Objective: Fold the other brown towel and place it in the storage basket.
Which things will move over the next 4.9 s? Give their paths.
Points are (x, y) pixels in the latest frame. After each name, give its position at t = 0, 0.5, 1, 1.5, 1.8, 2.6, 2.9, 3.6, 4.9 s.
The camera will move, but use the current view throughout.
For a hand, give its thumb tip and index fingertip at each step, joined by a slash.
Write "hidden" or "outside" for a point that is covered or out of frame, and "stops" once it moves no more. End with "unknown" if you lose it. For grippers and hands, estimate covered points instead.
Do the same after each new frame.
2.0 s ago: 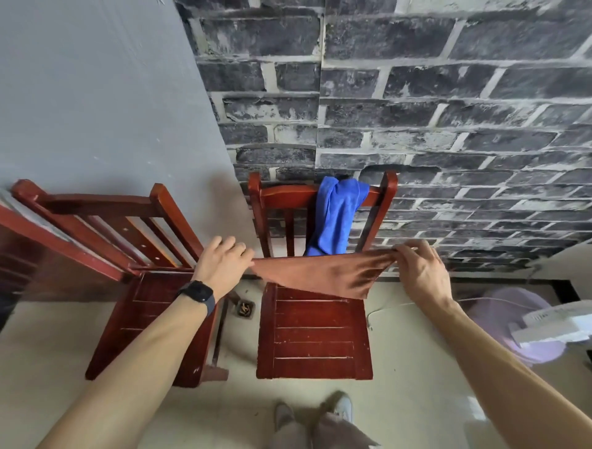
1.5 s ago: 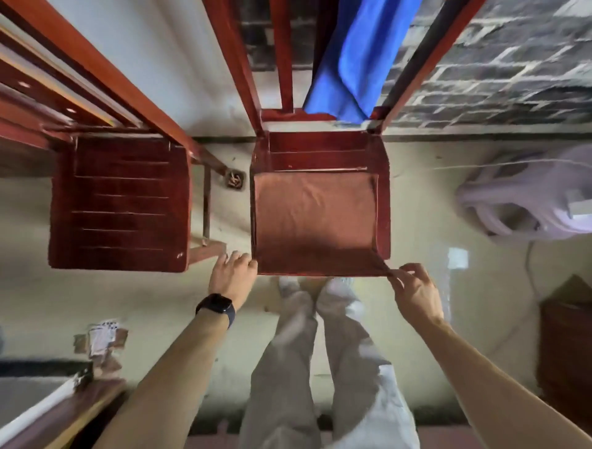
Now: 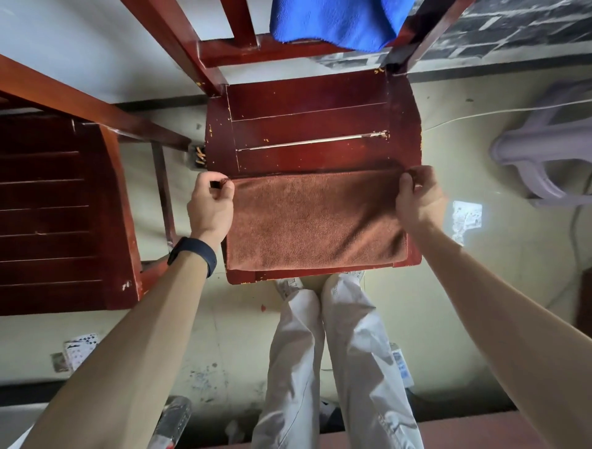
brown towel: (317, 220) (320, 220) (318, 217) (339, 181) (335, 177) (334, 235) (330, 283) (333, 240) (338, 228)
left hand: (228, 180)/(226, 178) (272, 210)/(256, 182) (279, 215)/(265, 182) (334, 154)/(380, 126) (300, 251)/(306, 220) (295, 313)/(280, 312) (286, 352)/(289, 347) (291, 204)/(284, 206) (317, 214)/(307, 187)
right hand: (407, 177)/(405, 175) (391, 189)/(408, 169) (362, 207)/(384, 177) (343, 266)/(358, 250) (369, 259)/(373, 254) (378, 305)/(390, 308) (379, 347)/(380, 351) (391, 214)/(389, 223) (392, 206)/(402, 202)

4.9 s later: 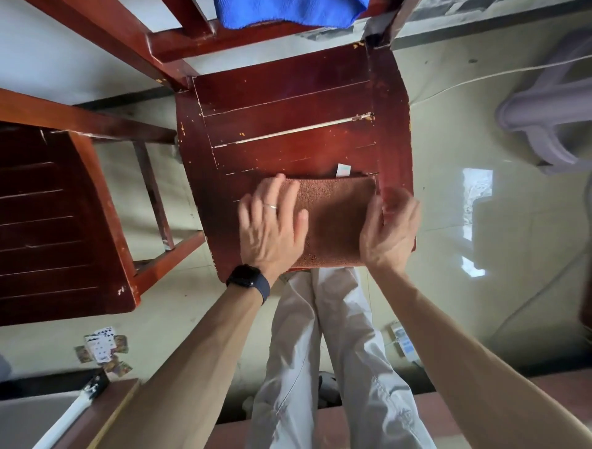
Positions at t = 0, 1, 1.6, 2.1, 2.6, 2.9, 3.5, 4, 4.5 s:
brown towel: (324, 222) (322, 219) hidden hidden hidden hidden outside outside outside
left hand: (300, 210)/(289, 182) (288, 218)/(282, 216) unknown
right hand: (379, 197)/(390, 190) (354, 227)/(362, 209) unknown

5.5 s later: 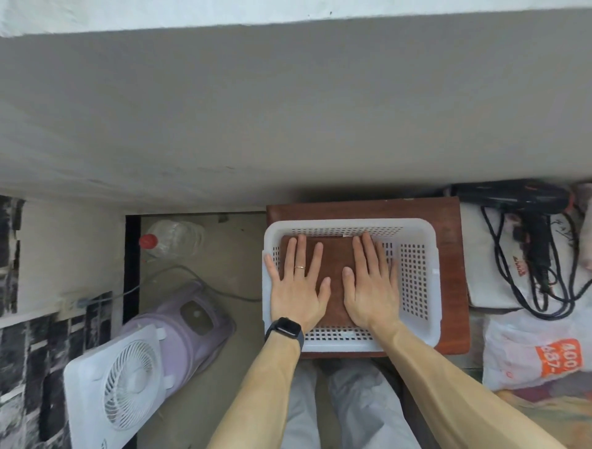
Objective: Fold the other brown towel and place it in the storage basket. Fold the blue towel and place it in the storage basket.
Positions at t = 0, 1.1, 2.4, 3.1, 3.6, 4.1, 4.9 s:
left hand: (325, 278)/(313, 245) outside unknown
right hand: (349, 269)/(360, 240) outside unknown

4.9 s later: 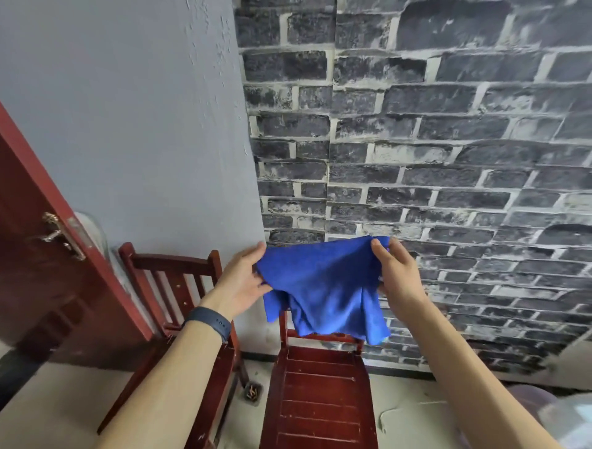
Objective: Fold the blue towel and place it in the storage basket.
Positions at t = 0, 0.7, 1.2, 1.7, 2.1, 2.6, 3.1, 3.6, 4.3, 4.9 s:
blue towel: (324, 287) (316, 306) (323, 309) (311, 352) outside (318, 397) (318, 408) (319, 409) (317, 407) (316, 403)
left hand: (271, 248)/(275, 247) (262, 261)/(266, 261) (263, 266)/(265, 255) (248, 334)/(247, 334) (238, 400)/(240, 400) (270, 346)/(268, 340) (276, 430)/(267, 426) (270, 430)/(265, 436) (269, 433)/(266, 439) (269, 415)/(267, 419)
right hand: (373, 241)/(370, 254) (384, 269)/(373, 279) (398, 273)/(395, 262) (386, 362)/(387, 358) (387, 429)/(383, 425) (371, 368)/(372, 355) (355, 445)/(366, 443) (364, 447)/outside outside (361, 443)/(362, 443)

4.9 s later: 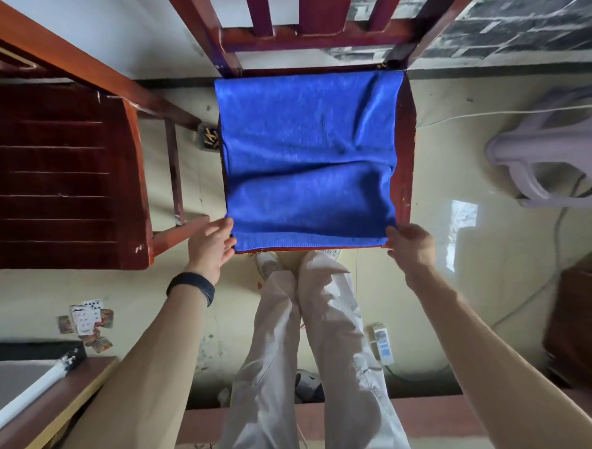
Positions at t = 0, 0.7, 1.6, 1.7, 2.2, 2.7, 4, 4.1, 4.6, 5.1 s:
blue towel: (310, 162) (310, 160) (315, 159) (316, 164) (331, 321) (344, 259) hidden (407, 340) (381, 21) (317, 205)
left hand: (233, 217)/(232, 219) (243, 239)/(239, 241) (219, 231)/(216, 236) (199, 226)/(194, 226) outside unknown
right hand: (389, 230)/(392, 232) (382, 234)/(388, 239) (424, 226)/(426, 227) (444, 228)/(441, 218) outside outside unknown

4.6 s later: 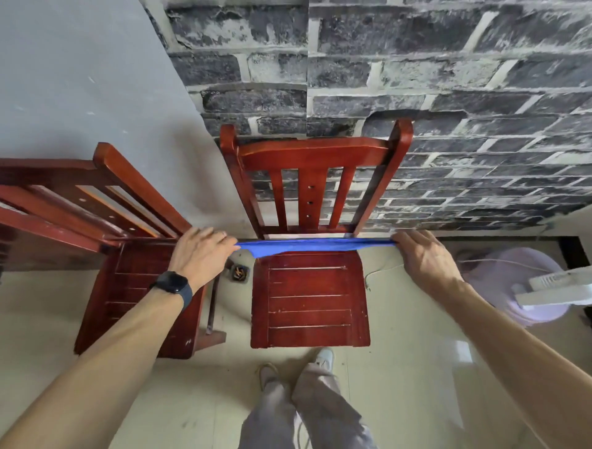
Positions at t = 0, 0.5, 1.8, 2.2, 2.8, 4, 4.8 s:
blue towel: (313, 245) (306, 308) (306, 295) (308, 293) (308, 296) (313, 292) (313, 297)
left hand: (229, 242)/(225, 245) (244, 351)/(243, 351) (263, 267)/(259, 276) (276, 277)/(266, 272) (290, 289)/(285, 273) (291, 335)/(282, 337) (296, 295)/(291, 305)
right hand: (406, 250)/(399, 241) (373, 349)/(371, 348) (358, 277)/(360, 280) (354, 283)/(363, 284) (328, 300)/(342, 284) (335, 340)/(342, 342) (339, 299)/(340, 305)

